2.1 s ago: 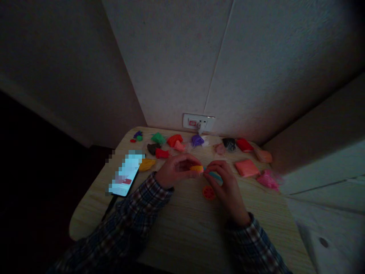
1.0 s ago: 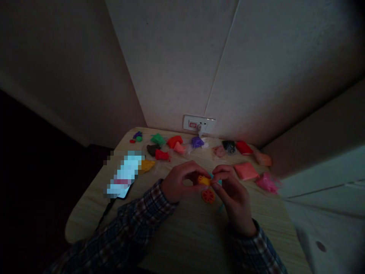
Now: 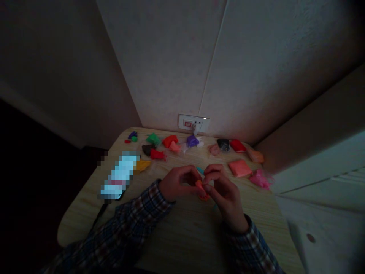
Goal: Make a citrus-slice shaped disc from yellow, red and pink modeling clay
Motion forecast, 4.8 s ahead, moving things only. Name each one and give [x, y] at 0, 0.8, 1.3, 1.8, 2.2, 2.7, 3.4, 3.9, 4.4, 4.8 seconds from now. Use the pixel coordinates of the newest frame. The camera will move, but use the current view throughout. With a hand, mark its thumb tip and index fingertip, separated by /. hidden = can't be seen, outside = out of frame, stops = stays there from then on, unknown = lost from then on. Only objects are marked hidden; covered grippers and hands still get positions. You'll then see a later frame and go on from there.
left hand: [208, 197]/[198, 184] [207, 198]/[200, 185] [208, 195]/[203, 184] [205, 192]/[201, 184] [200, 187]/[202, 181] [199, 188]/[199, 182] [198, 191]/[200, 185] [199, 193]/[201, 190] [197, 193]/[204, 186] [197, 194]/[207, 189]
right hand: [204, 186]/[203, 187] [203, 186]/[205, 183] [203, 184]/[206, 178] [201, 184]/[205, 178] [211, 187]/[211, 178] [199, 193]/[199, 179] [196, 195]/[199, 181] [195, 197]/[198, 183] [199, 193]/[201, 181] [200, 194]/[204, 184]

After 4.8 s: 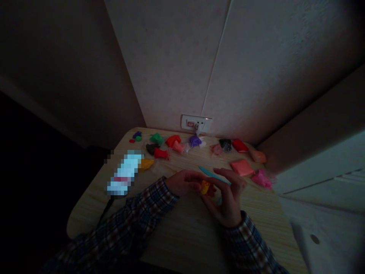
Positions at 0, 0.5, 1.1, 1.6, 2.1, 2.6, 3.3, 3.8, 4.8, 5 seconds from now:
small yellow clay piece: [205, 187] [209, 185] [208, 179] [208, 179] [209, 183] stops
left hand: [200, 189]/[210, 186] [210, 189]/[200, 180] [206, 179]/[202, 178] [208, 181]/[202, 179] [206, 188]/[201, 181] [205, 190]/[202, 182] [206, 190]/[201, 183] [206, 190]/[201, 181] [208, 190]/[202, 181] [210, 190]/[201, 181]
right hand: [203, 190]/[207, 181] [205, 188]/[210, 177] [206, 181]/[209, 172] [205, 184]/[210, 173] [203, 187]/[209, 176] stops

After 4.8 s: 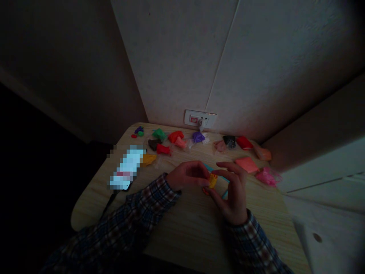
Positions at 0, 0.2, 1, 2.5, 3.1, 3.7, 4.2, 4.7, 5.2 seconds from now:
small yellow clay piece: [213, 180] [213, 180] [213, 180] [210, 183] [209, 184] [209, 183] [209, 182] [209, 182] [204, 170]
left hand: [212, 187]/[205, 178] [214, 187]/[205, 178] [211, 185]/[206, 178] [208, 179]/[208, 176] [210, 182]/[208, 176] [207, 186]/[209, 180] [209, 184]/[214, 182] [209, 188]/[210, 179] [210, 175]/[205, 171]

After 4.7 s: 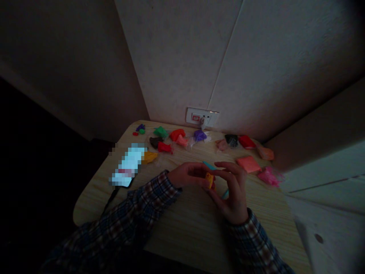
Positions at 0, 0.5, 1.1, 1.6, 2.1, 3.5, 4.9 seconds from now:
small yellow clay piece: [210, 180] [205, 169] [187, 157] [189, 162] stops
citrus-slice clay disc: [212, 186] [212, 186] [209, 187] [201, 184] stops
left hand: [210, 186]/[211, 178] [211, 173]/[207, 169] [186, 160]/[190, 153] [188, 157]/[194, 152] [201, 212]/[209, 189] [198, 201]/[205, 184] [194, 199]/[200, 183]
right hand: [206, 184]/[211, 173] [205, 183]/[211, 166] [208, 192]/[205, 178] [207, 184]/[205, 169] [224, 185]/[216, 172] [225, 181]/[216, 175] [226, 182]/[217, 177]

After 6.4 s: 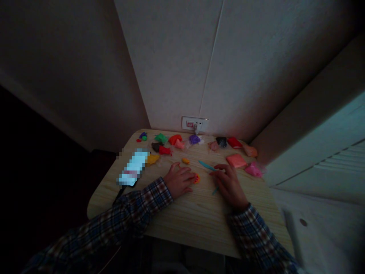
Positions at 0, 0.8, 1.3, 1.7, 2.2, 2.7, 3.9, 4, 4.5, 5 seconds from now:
citrus-slice clay disc: [196, 179] [196, 178] [194, 178] [171, 156] [180, 161] [180, 161] [179, 162] [180, 161] [180, 162] [182, 165]
left hand: [192, 190]/[197, 181] [195, 187]/[201, 176] [194, 183]/[197, 173] [177, 158]/[175, 155] [186, 163]/[182, 160] [187, 164]/[183, 161] [187, 164]/[183, 161] [187, 165]/[183, 161] [187, 166]/[183, 162] [188, 167]/[185, 165]
right hand: [217, 178]/[210, 175] [215, 179]/[208, 176] [214, 180]/[207, 176] [202, 192]/[192, 186] [203, 192]/[194, 186] [199, 193]/[190, 186] [194, 187]/[194, 187] [193, 187]/[193, 187] [194, 187]/[193, 187] [203, 175]/[202, 175]

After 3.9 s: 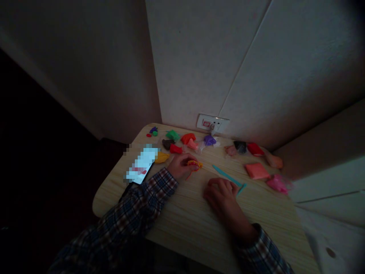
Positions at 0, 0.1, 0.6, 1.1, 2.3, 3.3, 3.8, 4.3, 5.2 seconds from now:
citrus-slice clay disc: [193, 164] [194, 164] [194, 164] [196, 168] [199, 170] [200, 178] [200, 181] [201, 181] [204, 176]
left hand: [202, 168]/[196, 163] [202, 169]/[196, 163] [202, 169]/[196, 164] [203, 172]/[199, 167] [202, 169]/[197, 169] [207, 187]/[200, 184] [206, 189]/[200, 186] [205, 184]/[200, 186] [205, 181]/[203, 184]
right hand: [206, 193]/[205, 193] [205, 193]/[205, 193] [206, 193]/[205, 193] [217, 181]/[215, 180] [202, 172]/[199, 171] [202, 176]/[200, 182] [202, 177]/[199, 181] [204, 177]/[202, 184] [205, 177]/[202, 184]

